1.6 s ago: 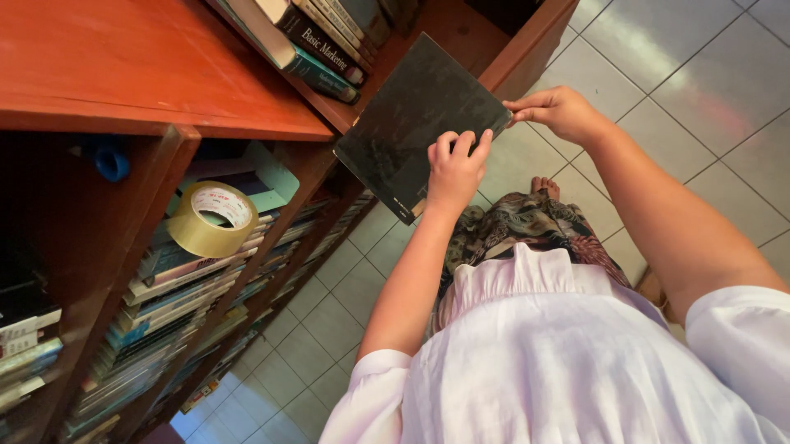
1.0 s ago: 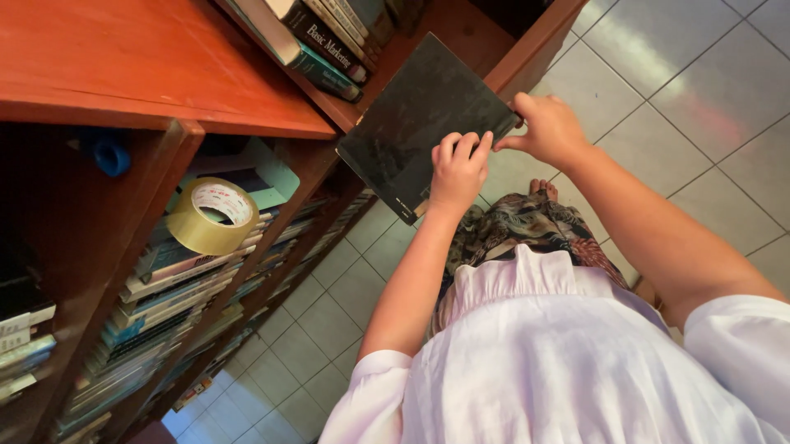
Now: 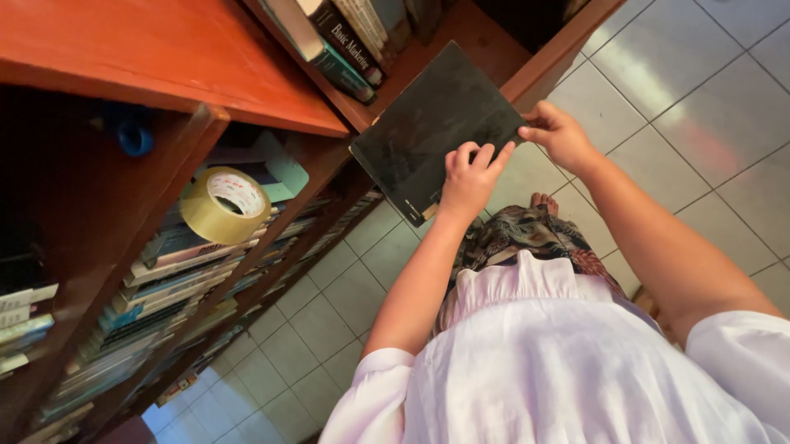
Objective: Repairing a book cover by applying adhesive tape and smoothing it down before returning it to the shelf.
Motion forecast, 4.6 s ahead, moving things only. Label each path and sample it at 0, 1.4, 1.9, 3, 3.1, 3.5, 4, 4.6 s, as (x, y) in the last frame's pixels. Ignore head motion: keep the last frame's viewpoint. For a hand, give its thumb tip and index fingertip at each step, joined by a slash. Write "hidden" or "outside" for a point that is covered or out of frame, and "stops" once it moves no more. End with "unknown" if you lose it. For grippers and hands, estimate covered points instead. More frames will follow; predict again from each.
black and red Marketing textbook: (437, 131) (429, 154) (411, 159) (423, 152) (421, 151) (418, 165) stops
dark wiping cloth: hidden hidden (455, 107) (367, 173) (364, 169) (397, 101) (413, 102) (473, 150)
left hand: (487, 158)/(511, 148) (388, 182)/(372, 194) (378, 189)/(374, 188) (351, 210)/(381, 180) (358, 205)/(378, 180) (384, 197)/(374, 184) (382, 195)/(373, 184) (383, 186)/(379, 185)

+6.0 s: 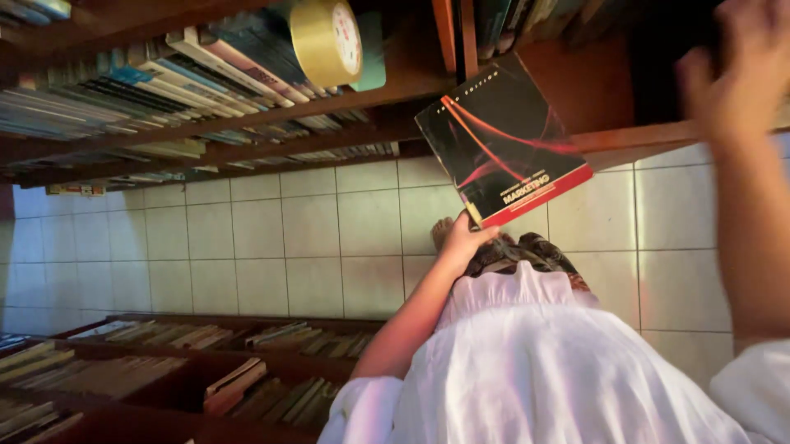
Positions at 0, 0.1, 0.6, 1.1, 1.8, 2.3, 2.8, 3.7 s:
black and red Marketing textbook: (501, 139) (503, 141) (502, 141) (506, 139) (500, 133) (505, 132) (506, 130) (423, 177)
dark wiping cloth: (745, 51) (766, 40) (766, 40) hidden hidden hidden hidden hidden
left hand: (499, 229)/(486, 213) (498, 228)/(488, 216) (495, 232)/(486, 216) (497, 238)/(479, 224) (498, 232)/(483, 219) (494, 235)/(482, 222) (495, 229)/(486, 217) (371, 283)/(362, 271)
right hand: (695, 57)/(721, 9) (630, 119)/(637, 77) (577, 164)/(570, 147) (575, 172)/(581, 133) (570, 161)/(569, 155) (579, 165)/(567, 152) (581, 163)/(568, 150) (481, 163)/(472, 139)

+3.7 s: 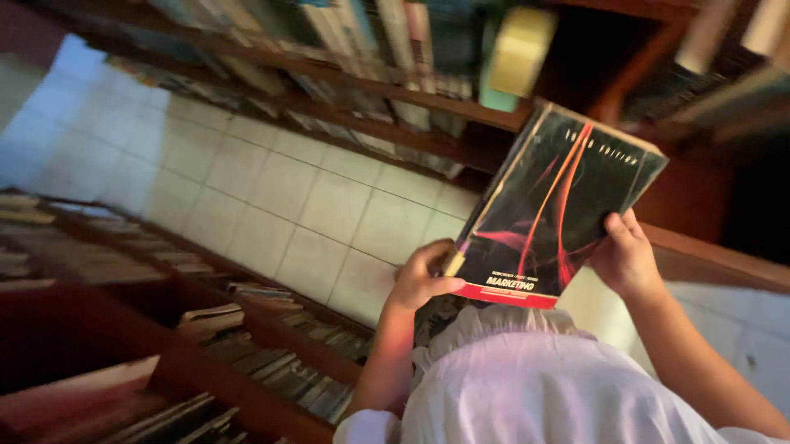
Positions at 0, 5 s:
right hand: (609, 220)/(602, 195) outside

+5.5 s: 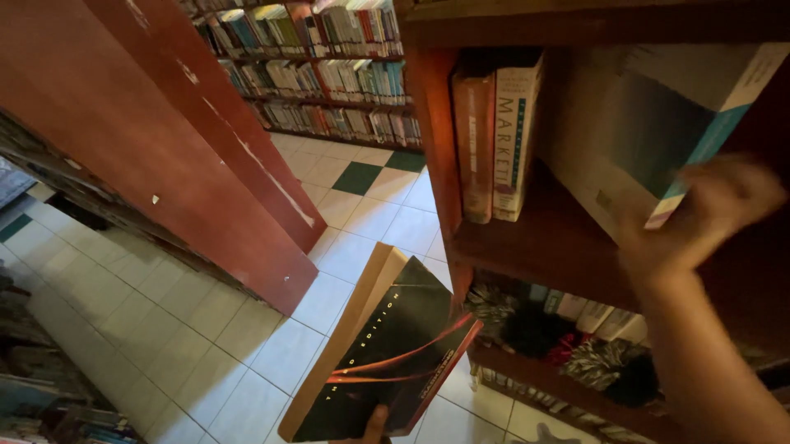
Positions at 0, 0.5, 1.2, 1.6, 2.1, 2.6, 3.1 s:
black and red Marketing textbook: (383, 349) (398, 332) (498, 168) (516, 145) (585, 176) (515, 134) (505, 143)
thick white book with blue stripe: (654, 130) (718, 123) stops
white Marketing book with teal spine label: (515, 138) (554, 138) (649, 180) (617, 183) (646, 162) (588, 179) (540, 158)
left hand: (384, 402)/(363, 394) (386, 390)/(330, 364) (482, 222)/(462, 236) (525, 190)/(498, 184) (596, 251)/(574, 239) (527, 163)/(499, 135) (498, 206)/(491, 200)
right hand: (644, 187)/(678, 180) (531, 173)/(566, 128) (624, 240)/(674, 174) (576, 221)/(645, 149) (593, 245)/(663, 173) (556, 225)/(620, 144) (520, 191)/(560, 117)

